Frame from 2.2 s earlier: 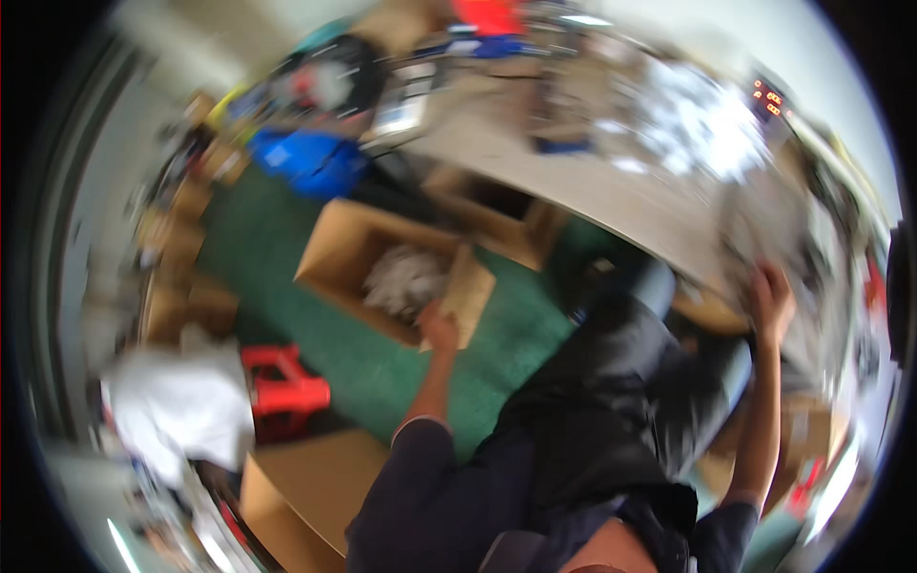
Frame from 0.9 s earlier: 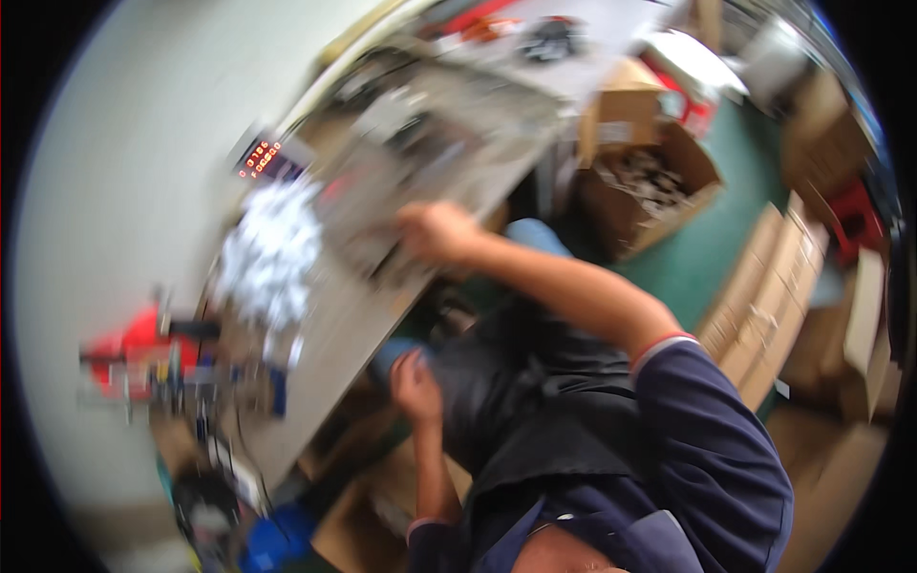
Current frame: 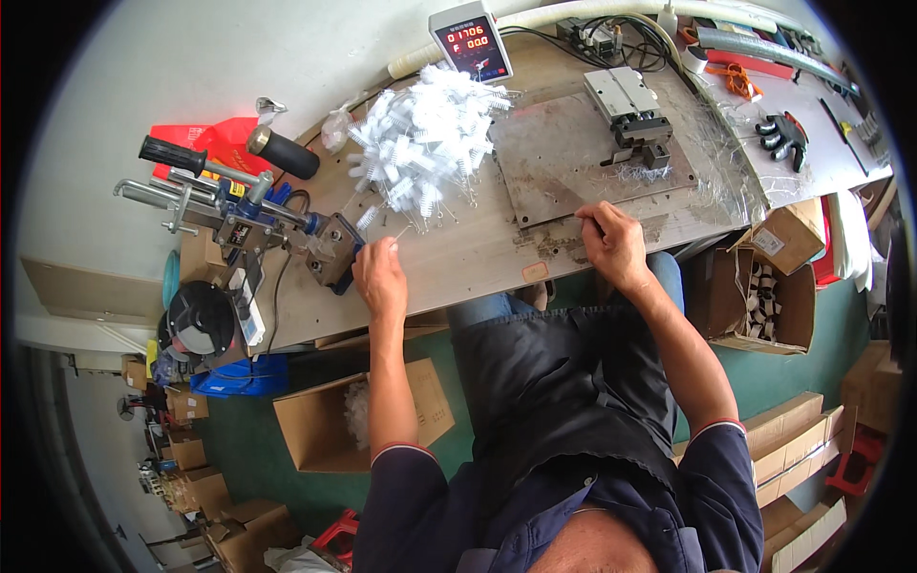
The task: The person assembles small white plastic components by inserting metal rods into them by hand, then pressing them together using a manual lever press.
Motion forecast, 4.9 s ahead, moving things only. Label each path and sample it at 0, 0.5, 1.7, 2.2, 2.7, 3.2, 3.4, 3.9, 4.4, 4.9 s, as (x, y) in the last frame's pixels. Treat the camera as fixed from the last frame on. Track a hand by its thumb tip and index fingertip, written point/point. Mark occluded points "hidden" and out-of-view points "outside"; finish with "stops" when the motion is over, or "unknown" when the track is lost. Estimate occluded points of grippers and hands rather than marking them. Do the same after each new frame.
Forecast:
small white wire-stem brush: (393, 245) (576, 224) (644, 163) (647, 167) (652, 171) (637, 152) (629, 141) (650, 172) (638, 178) (611, 144)
left hand: (395, 251)/(392, 238) (553, 227)/(570, 215) (581, 131)/(584, 125) (581, 128)/(580, 121) (612, 161)/(600, 159) (606, 165)/(597, 160) (593, 154)/(584, 150) (619, 175)/(618, 168) (620, 180)/(622, 174) (595, 155)/(593, 143)
right hand: (591, 222)/(585, 214) (587, 230)/(585, 231) (654, 191)/(656, 197) (651, 185)/(657, 192) (645, 182)/(653, 191) (647, 182)/(652, 187) (656, 178)/(658, 175) (654, 183)/(651, 169) stops

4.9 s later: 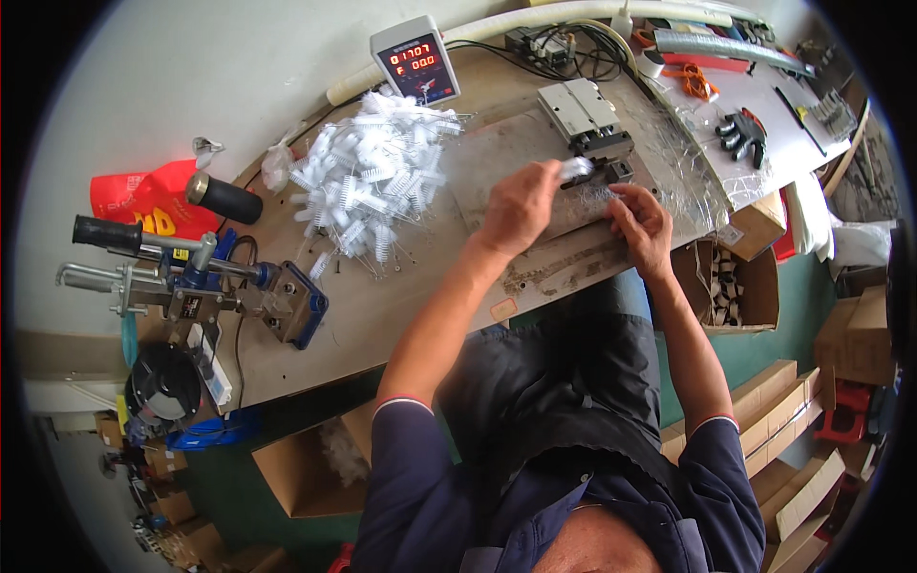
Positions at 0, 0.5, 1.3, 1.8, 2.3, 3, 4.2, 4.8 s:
small white wire-stem brush: (575, 169) (476, 140) (500, 140) (494, 142) (484, 144) hidden (588, 182) (569, 174)
small white wire-stem brush: hidden hidden hidden hidden (606, 195) (605, 182) (597, 180) (590, 175)
left hand: (556, 179)/(554, 168) (468, 159)/(459, 148) (488, 155)/(487, 154) (486, 155)/(482, 144) (478, 160)/(473, 151) unknown
right hand: (614, 203)/(609, 191) (468, 128)/(467, 119) (407, 168)/(408, 164) (401, 166)/(400, 164) (615, 214)/(619, 215) (614, 202)/(619, 207) (605, 188)/(612, 197) (613, 187)/(613, 188)

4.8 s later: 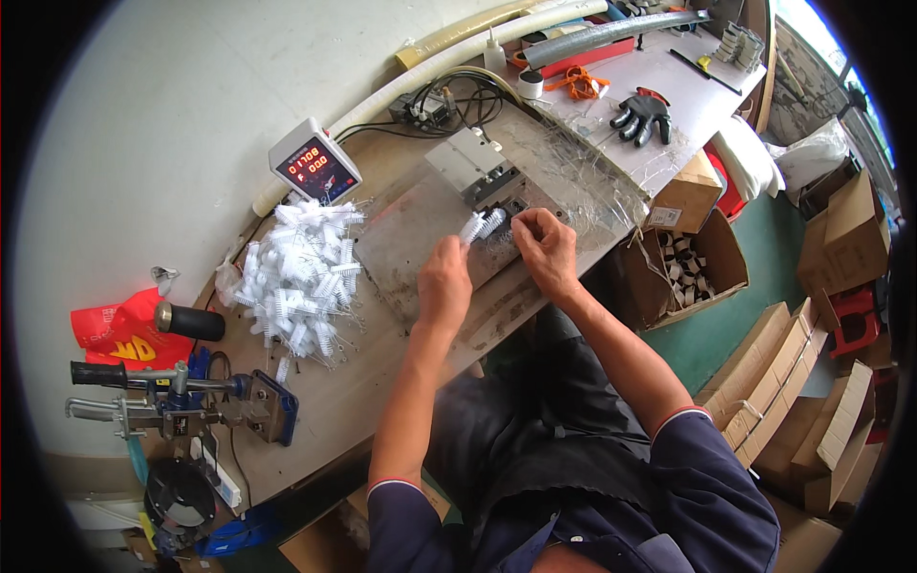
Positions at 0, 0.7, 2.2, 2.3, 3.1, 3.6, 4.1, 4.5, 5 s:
black-grip press lever: (99, 374) (99, 374) (99, 374) (99, 374) hidden hidden hidden (267, 418) (258, 409)
small white wire-stem brush: (471, 228) (487, 246) (450, 267) (405, 306) (243, 417) (247, 414) (247, 416) (248, 415) (241, 421)
small white wire-stem brush: (491, 222) (496, 244) (471, 258) (422, 293) (255, 410) stops
left hand: (466, 247)/(460, 249) (468, 254)/(470, 245) (445, 290)/(443, 289) (406, 327)/(407, 327) (254, 431)/(259, 425) (253, 429)/(254, 426) (251, 429)/(253, 430) (253, 428)/(253, 425) (252, 436)/(257, 428)
right hand: (517, 225)/(519, 225) (508, 235)/(503, 230) (496, 245)/(488, 243) (478, 257)/(473, 256) (210, 336)/(215, 333) unknown

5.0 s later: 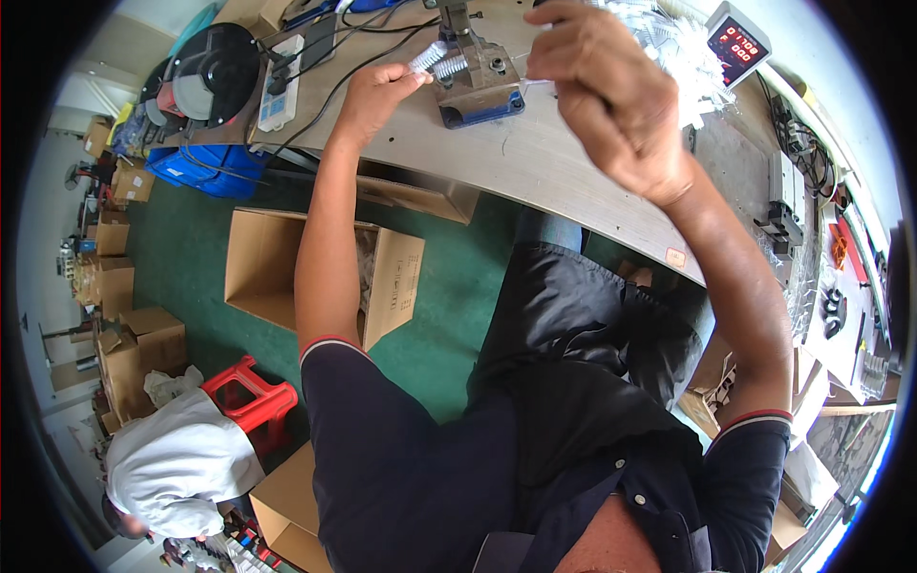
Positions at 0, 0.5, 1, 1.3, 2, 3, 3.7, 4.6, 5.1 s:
black-grip press lever: (602, 79) (590, 63) (566, 85) (560, 86) (560, 83) (570, 61) hidden hidden hidden
small white wire-stem brush: (427, 57) (427, 50) (427, 52) (425, 52) (428, 44) (399, 60) (325, 268) hidden hidden
small white wire-stem brush: (449, 67) (450, 66) (451, 67) (448, 68) (448, 64) (427, 68) (332, 273) hidden hidden
left hand: (421, 79)/(427, 81) (425, 71)/(430, 80) (425, 75)/(427, 84) (422, 74)/(423, 83) (423, 66)/(426, 76) (400, 84)/(404, 91) (331, 279)/(322, 276) (543, 44)/(542, 29) (536, 50)/(531, 42)
right hand: (582, 92)/(550, 86) (575, 78)/(548, 66) (548, 113)/(539, 114) (542, 120)/(537, 120) (540, 118)/(540, 122) (563, 104)/(551, 105) (667, 104)/(670, 48) (742, 256)/(742, 250) (737, 256)/(740, 252)

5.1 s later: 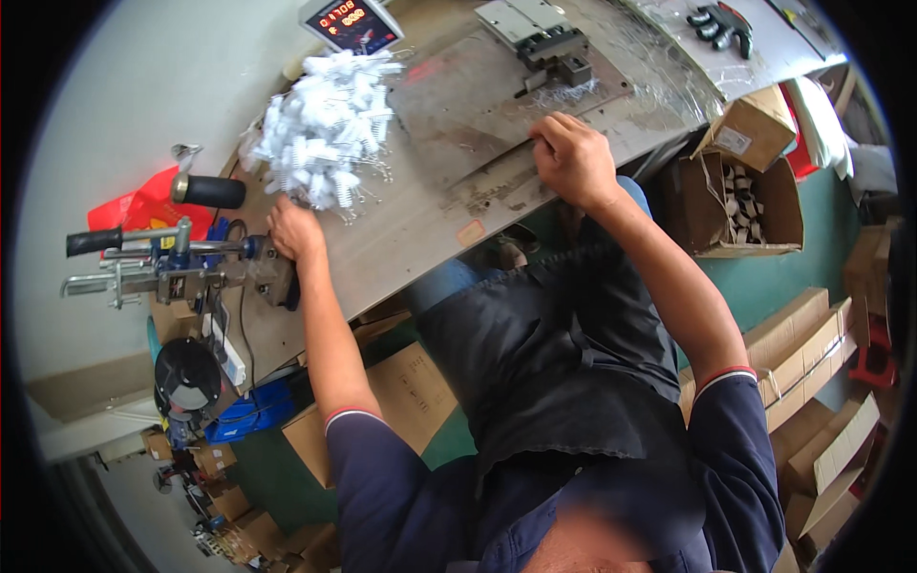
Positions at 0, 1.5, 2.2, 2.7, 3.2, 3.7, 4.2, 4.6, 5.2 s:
small white wire-stem brush: hidden (490, 117) (565, 86) (565, 82) (573, 92) (568, 91) (549, 74) (571, 83) (577, 85)
left hand: (291, 202)/(287, 199) (498, 142)/(485, 124) (480, 80)/(475, 71) (485, 81)/(485, 75) (485, 80)/(483, 78) (519, 88)/(512, 88) (508, 91)/(504, 91) (526, 99)/(521, 95) (527, 105)/(530, 98)
right hand: (543, 141)/(540, 136) (516, 165)/(514, 163) (585, 116)/(589, 119) (583, 109)/(590, 113) (580, 102)/(586, 108) (574, 103)/(583, 109) (587, 93)/(587, 90) (584, 89)/(583, 82) (592, 90)/(586, 91)

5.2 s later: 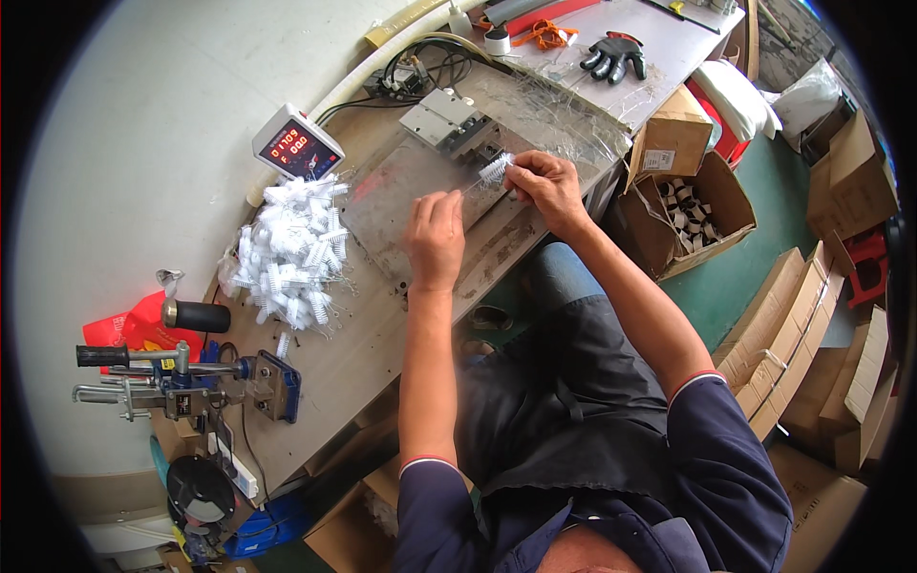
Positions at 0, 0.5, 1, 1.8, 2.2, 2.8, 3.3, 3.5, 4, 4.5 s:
small white wire-stem brush: (496, 169) (481, 186) (483, 188) (483, 190) (489, 189) (313, 289) (301, 286) (373, 279) (498, 254) (454, 225)
small white wire-stem brush: hidden hidden hidden hidden hidden hidden hidden (357, 231) (459, 198) (490, 175)
left hand: (458, 201)/(458, 194) (469, 199)/(467, 190) (471, 200)/(469, 193) (482, 198)/(482, 196) (489, 200)/(483, 186) (316, 293)/(308, 280) (299, 291)/(293, 275) (363, 279)/(365, 260) (484, 251)/(496, 229) (453, 228)/(457, 204)
right hand: (510, 169)/(506, 171) (498, 180)/(491, 175) (500, 183)/(494, 179) (492, 189)/(489, 183) (494, 189)/(492, 184) (489, 185)/(487, 181) (488, 187)/(486, 183) (479, 192)/(480, 194) (471, 211)/(470, 217) (507, 192)/(510, 192)

